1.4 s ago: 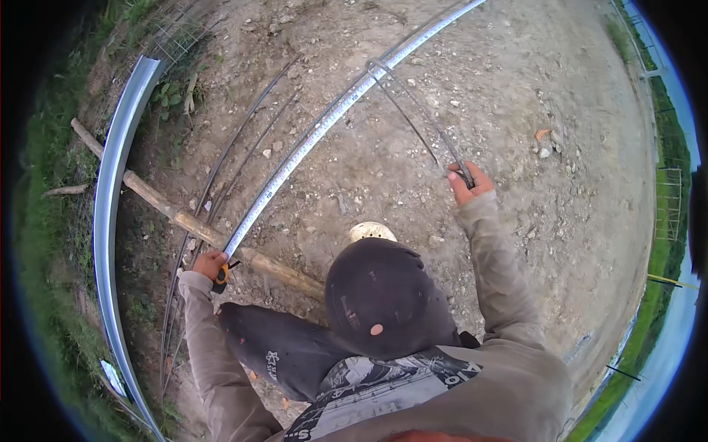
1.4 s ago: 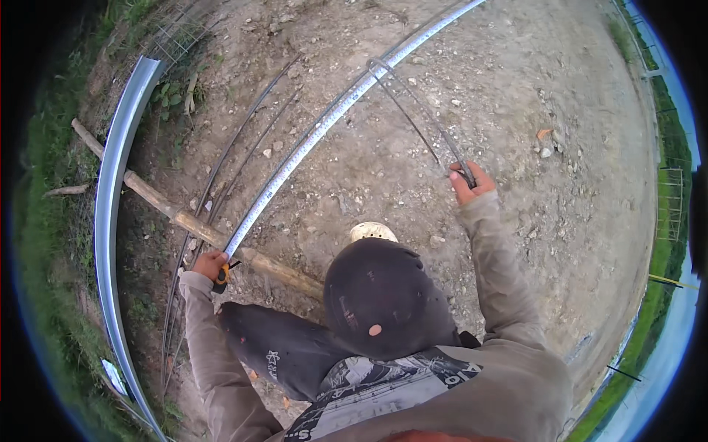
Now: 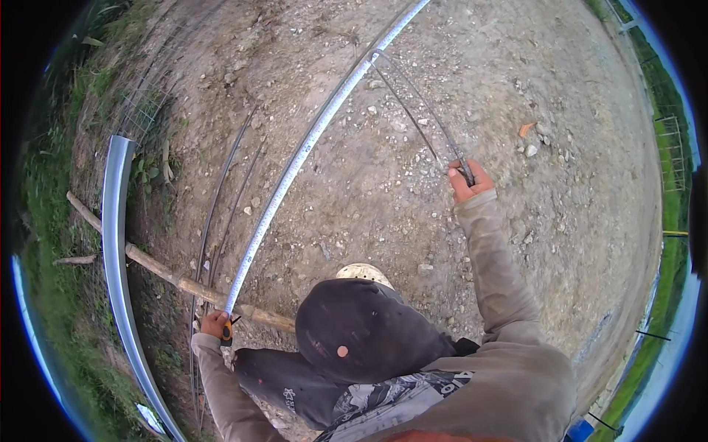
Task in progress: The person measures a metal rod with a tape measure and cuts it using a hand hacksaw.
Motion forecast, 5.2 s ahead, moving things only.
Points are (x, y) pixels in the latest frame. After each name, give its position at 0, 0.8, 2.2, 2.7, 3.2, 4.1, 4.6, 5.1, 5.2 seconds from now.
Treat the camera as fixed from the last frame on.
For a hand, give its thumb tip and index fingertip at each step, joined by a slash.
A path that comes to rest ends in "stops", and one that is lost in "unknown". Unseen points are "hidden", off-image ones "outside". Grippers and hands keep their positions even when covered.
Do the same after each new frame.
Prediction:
orange and black tape measure: (226, 331) (224, 338) (221, 340) (221, 339) (222, 343) (225, 335) (223, 357) (218, 354) (216, 354)
metal-frame hacksaw: (423, 113) (434, 95) (399, 116) (401, 113) (408, 106) (351, 156) (290, 194) (254, 263) (253, 265)
left hand: (225, 314)/(228, 318) (223, 320)/(226, 325) (221, 322)/(223, 327) (219, 322)/(222, 327) (220, 324)/(223, 328) (229, 315)/(231, 319) (225, 339)/(227, 342) (219, 339)/(222, 344) (218, 339)/(221, 344)
right hand: (451, 172)/(450, 169) (460, 149)/(459, 148) (439, 163)/(439, 159) (441, 163)/(441, 159) (445, 159)/(445, 156) (410, 207)/(411, 202) (358, 242)/(360, 235) (313, 287)/(313, 278) (312, 289)/(312, 281)

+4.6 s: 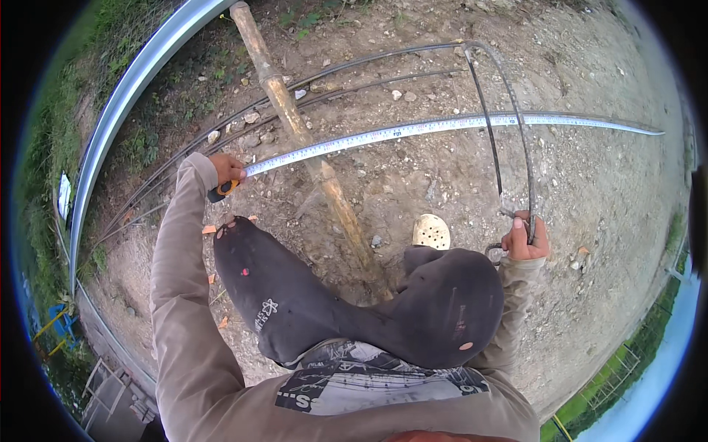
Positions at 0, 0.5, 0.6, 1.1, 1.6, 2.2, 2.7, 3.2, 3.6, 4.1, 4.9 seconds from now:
orange and black tape measure: (223, 190) (218, 183) (215, 182) (214, 179) (223, 179) (221, 181) (224, 181) (225, 181) (227, 180) (207, 196) (205, 193)
metal-frame hacksaw: (506, 138) (437, 146) (433, 147) (438, 145) (447, 142) (451, 132) (449, 131) (456, 135) (456, 130) (409, 114) (566, 194)
left hand: (247, 176)/(242, 180) (235, 169)/(231, 176) (234, 168)/(229, 175) (232, 165)/(226, 173) (240, 165)/(235, 172) (239, 166)/(235, 172) (239, 164)/(235, 169) (240, 163)/(237, 169) (240, 166)/(237, 167) (222, 180)/(219, 182) (212, 181)/(211, 181)
right hand: (521, 219)/(521, 215) (469, 217)/(466, 210) (465, 217)/(461, 210) (462, 215)/(457, 208) (473, 215)/(468, 210) (477, 211)/(473, 205) (474, 211)/(470, 205) (477, 213)/(473, 207) (483, 206)/(478, 202) (450, 185)/(447, 182) (570, 259)/(573, 252)

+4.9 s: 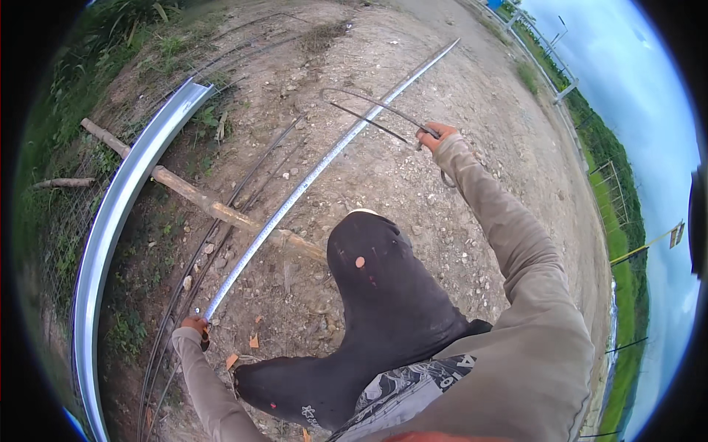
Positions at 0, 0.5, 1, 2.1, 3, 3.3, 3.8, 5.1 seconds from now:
orange and black tape measure: (204, 337) (206, 343) (204, 353) (201, 339) (190, 355) (192, 359) stops
metal-frame hacksaw: (385, 119) (270, 121) (189, 207) (258, 283) (238, 301) (231, 302) (226, 311) (216, 326)
left hand: (203, 322)/(201, 325) (206, 326)/(205, 330) (205, 335)/(205, 339) (206, 327)/(203, 329) (196, 337)/(197, 342) (194, 341)/(194, 346) stops
right hand: (416, 134)/(417, 133) (324, 126)/(324, 128) (225, 200)/(226, 199) (312, 336)/(314, 328) (280, 345)/(275, 328) (274, 348)/(268, 330) (269, 350)/(263, 333) (254, 363)/(244, 343)

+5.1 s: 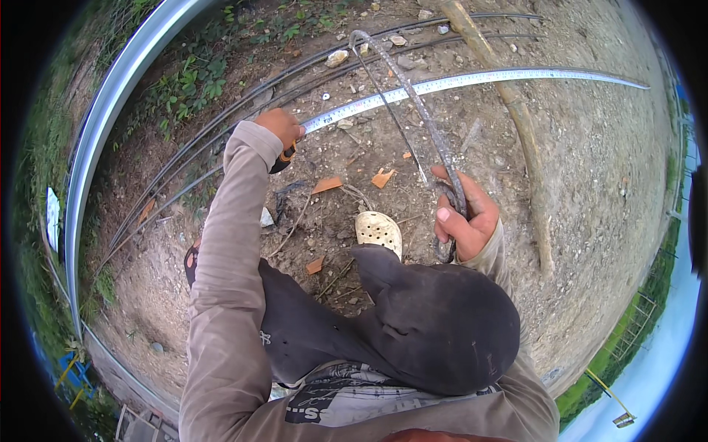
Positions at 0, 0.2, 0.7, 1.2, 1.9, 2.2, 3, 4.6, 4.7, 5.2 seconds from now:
orange and black tape measure: (283, 158) (282, 157) (280, 162) (279, 163) (272, 200) (325, 232) (337, 236) (275, 226) (271, 223) (282, 220)
metal-frame hacksaw: (415, 122) (400, 127) (379, 128) (374, 124) (318, 120) (359, 132) (337, 114) stops
left hand: (305, 131)/(296, 137) (306, 128)/(296, 136) (305, 129)/(294, 132) (305, 129)/(296, 132) (313, 156)/(308, 157) (374, 202)/(366, 194) (340, 212)/(349, 197) (319, 206)/(304, 197) (315, 206)/(300, 196) (340, 210)/(337, 198)
right hand: (444, 212)/(440, 174) (436, 207)/(426, 161) (413, 196)/(397, 140) (406, 176)/(381, 128) (362, 140)/(345, 111) (413, 144)/(392, 109) (335, 162)/(340, 142) (370, 154)/(363, 127) (370, 156)/(365, 129) (368, 160)/(360, 131)

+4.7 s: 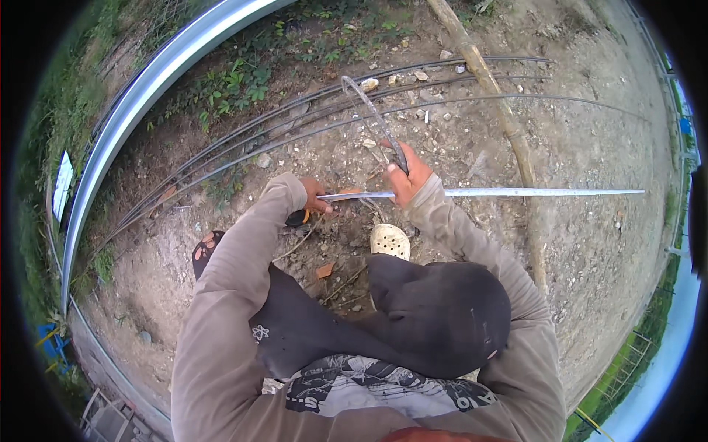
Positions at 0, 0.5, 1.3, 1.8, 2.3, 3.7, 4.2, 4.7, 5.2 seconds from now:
orange and black tape measure: (299, 217) (309, 216) (325, 216) (324, 209) hidden hidden hidden hidden hidden
metal-frame hacksaw: (374, 126) (373, 127) (375, 124) (376, 126) (455, 138) (422, 92) stops
long thin steel rod: (345, 123) (345, 123) (345, 123) (340, 128) (393, 133) stops
left hand: (334, 213)/(320, 204) (355, 221)/(354, 210) (344, 205)/(330, 185) (329, 125)/(315, 118) (400, 131)/(380, 133) (403, 132)/(385, 133) stops
right hand: (393, 169)/(391, 147) (392, 172)/(387, 148) (393, 176)/(389, 154) (398, 178)/(394, 159) (470, 198)/(465, 184) (438, 154)/(439, 146) (442, 145)/(440, 140) stops

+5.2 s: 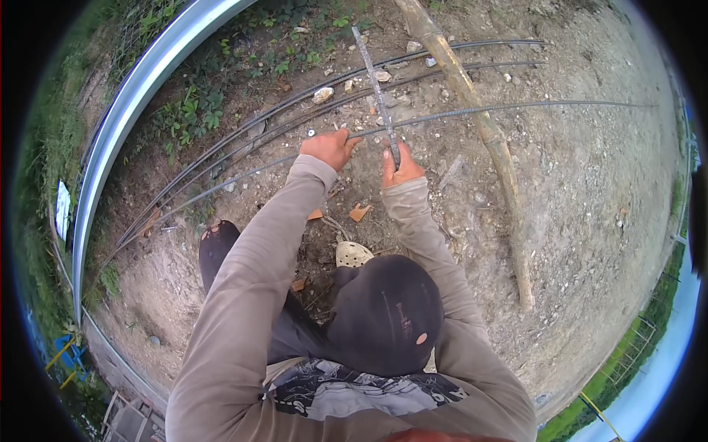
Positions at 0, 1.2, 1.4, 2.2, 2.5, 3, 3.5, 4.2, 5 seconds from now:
metal-frame hacksaw: (377, 96) (398, 188) (395, 110) (408, 176) (377, 83) (381, 77) (382, 88) (416, 192) (376, 80)
long thin steel rod: (366, 133) (338, 131) (370, 130) (360, 140) (365, 131) (369, 129) (367, 128) (363, 133) (364, 125)
left hand: (359, 140)/(341, 141) (342, 144)/(326, 145) (365, 139)/(347, 143) (356, 149)/(338, 152) (362, 141)/(344, 144) (363, 136)/(345, 139) (359, 136)/(340, 139) stops
right hand: (397, 160)/(399, 152) (422, 249)/(420, 239) (415, 184)/(414, 176) (416, 238)/(413, 227) (397, 142)/(397, 139) (397, 131)/(397, 129) (396, 138)/(397, 136) (427, 255)/(424, 243) (396, 144)/(397, 142)

